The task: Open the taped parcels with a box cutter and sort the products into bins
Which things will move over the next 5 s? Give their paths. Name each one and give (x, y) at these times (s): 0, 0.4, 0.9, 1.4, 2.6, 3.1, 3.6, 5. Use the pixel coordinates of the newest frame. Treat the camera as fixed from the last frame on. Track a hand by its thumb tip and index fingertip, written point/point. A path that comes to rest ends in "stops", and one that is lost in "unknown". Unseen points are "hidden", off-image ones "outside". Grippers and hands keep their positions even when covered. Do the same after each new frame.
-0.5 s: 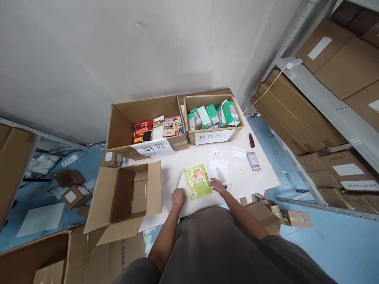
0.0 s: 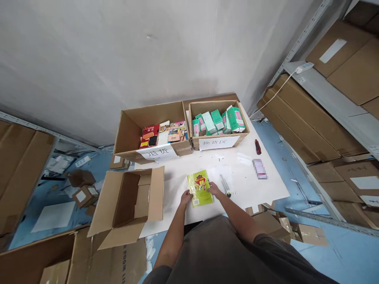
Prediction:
yellow-green picture book: (200, 189) (201, 189) (188, 184) (178, 183) (183, 181) (199, 180) (186, 175) (175, 131)
left hand: (194, 194)/(193, 190) (195, 195)/(197, 188) (171, 197)/(172, 179) (175, 202)/(174, 179) (177, 211)/(173, 184) (184, 203)/(178, 183) (195, 209)/(182, 184) (151, 145)/(146, 136)
right hand: (206, 191)/(207, 186) (206, 195)/(205, 186) (196, 202)/(197, 181) (171, 209)/(170, 187) (192, 206)/(195, 184) (213, 207)/(212, 185) (195, 218)/(185, 200) (180, 142)/(182, 136)

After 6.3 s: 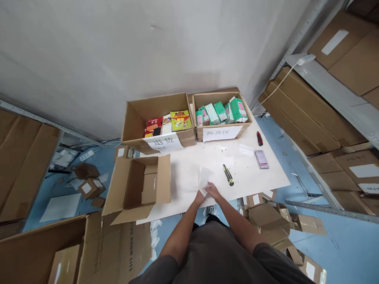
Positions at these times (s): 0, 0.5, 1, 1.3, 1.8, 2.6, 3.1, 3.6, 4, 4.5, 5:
white foam wrapping sheet: (205, 183) (164, 166) (143, 188) (143, 192) (149, 188) (149, 188) (149, 188) hidden hidden hidden hidden
open cardboard shipping box: (141, 185) (145, 185) (157, 182) (158, 184) (163, 176) (249, 172) (296, 222) (278, 206) stops
left hand: (210, 190)/(208, 184) (141, 199)/(141, 189) (141, 213)/(131, 197) (138, 219)/(136, 208) (137, 213)/(140, 212) (258, 213)/(259, 212) (310, 240)/(323, 232) (237, 215)/(233, 201) (144, 267)/(133, 255) outside outside
right hand: (204, 189)/(205, 185) (167, 173)/(173, 164) (142, 195)/(142, 190) (145, 192)/(146, 183) (160, 205)/(159, 206) (277, 221)/(278, 220) (335, 272)/(342, 263) (292, 213)/(293, 199) (191, 235)/(186, 220) outside/(66, 277) (48, 278)/(18, 281)

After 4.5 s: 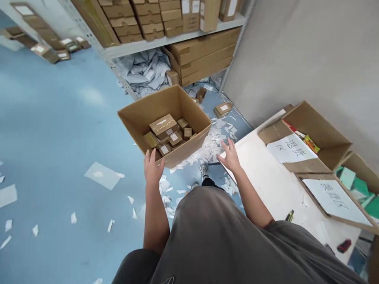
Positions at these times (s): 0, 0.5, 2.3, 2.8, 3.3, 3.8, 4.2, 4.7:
small taped parcel with white label: hidden (165, 127) (170, 149) (153, 120) (209, 113) (266, 171) (264, 170) (275, 168)
left hand: (164, 159)/(156, 149) (162, 143)/(154, 134) (169, 155)/(169, 150) (157, 132)/(155, 125) (199, 130)/(203, 120) (249, 176)/(260, 170) (250, 174)/(258, 169) (273, 162)/(274, 156)
right hand: (218, 154)/(221, 141) (196, 125)/(193, 113) (175, 153)/(172, 151) (164, 128)/(159, 124) (209, 133)/(208, 122) (256, 184)/(264, 175) (255, 183)/(260, 176) (281, 170)/(284, 166)

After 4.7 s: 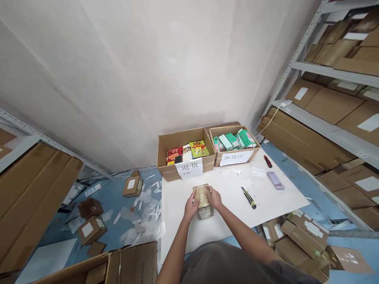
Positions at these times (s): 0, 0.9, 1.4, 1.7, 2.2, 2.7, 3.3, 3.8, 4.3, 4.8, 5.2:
yellow and black box cutter: (249, 198) (249, 198) (249, 198) (249, 198) (249, 198) (249, 198) (249, 198) (246, 194) (210, 191) (208, 194) (210, 197)
left hand: (197, 199)/(194, 191) (199, 198)/(193, 189) (205, 217)/(201, 202) (200, 202)/(194, 193) (201, 203)/(196, 193) (199, 199)/(192, 191) unknown
right hand: (208, 194)/(206, 187) (208, 190)/(209, 183) (213, 215)/(208, 200) (211, 198)/(209, 188) (211, 198)/(209, 188) (210, 194)/(208, 183) (233, 196)/(232, 188) (249, 198)/(249, 194) (213, 195)/(210, 187) (210, 204)/(206, 190) (212, 210)/(208, 193)

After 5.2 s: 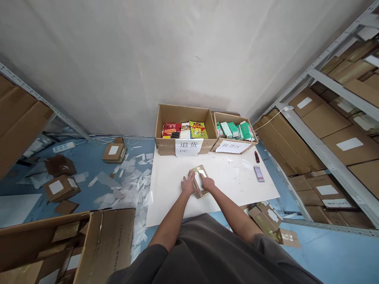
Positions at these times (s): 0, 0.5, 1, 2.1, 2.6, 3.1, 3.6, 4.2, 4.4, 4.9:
small taped parcel with white label: (200, 181) (202, 181) (203, 182) (204, 184) (206, 186) (207, 187) (207, 189) stops
yellow and black box cutter: (201, 177) (206, 187) (217, 199) (220, 175) (221, 185) (223, 190) (229, 190) (224, 189) (225, 189) (236, 182)
left hand: (200, 193)/(195, 172) (201, 195)/(197, 173) (202, 195)/(197, 173) (212, 195)/(211, 184) (214, 197)/(212, 187) (216, 195)/(213, 185) (213, 188)/(207, 178) (213, 185)/(209, 179) stops
right hand: (202, 189)/(200, 173) (208, 196)/(205, 184) (220, 207)/(216, 196) (220, 178)/(219, 177) (223, 186)/(225, 187) (225, 190)/(228, 196) (231, 190)/(227, 190) (226, 191)/(224, 187) (227, 192)/(226, 188) (238, 186)/(237, 185)

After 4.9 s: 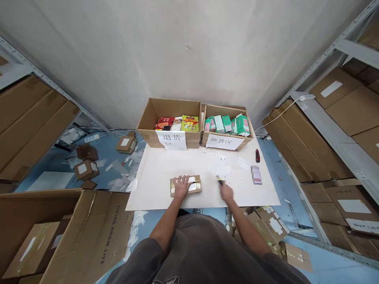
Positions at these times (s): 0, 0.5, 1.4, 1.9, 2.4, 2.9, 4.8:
small taped parcel with white label: (186, 185) (187, 186) (190, 180) (187, 184) (187, 183) (187, 184) (196, 184)
yellow and black box cutter: (220, 181) (205, 181) (207, 177) (208, 181) (207, 184) (209, 190) (209, 189)
left hand: (191, 182)/(190, 175) (192, 181)/(188, 175) (192, 196)/(196, 185) (194, 193)/(196, 181) (194, 194)/(194, 179) (196, 189)/(195, 178) (195, 189)/(188, 178)
right hand: (220, 186)/(221, 185) (199, 184)/(204, 182) (201, 182)/(206, 179) (206, 181)/(206, 183) (205, 185)/(210, 188) (207, 188)/(212, 196) (203, 183)/(202, 183)

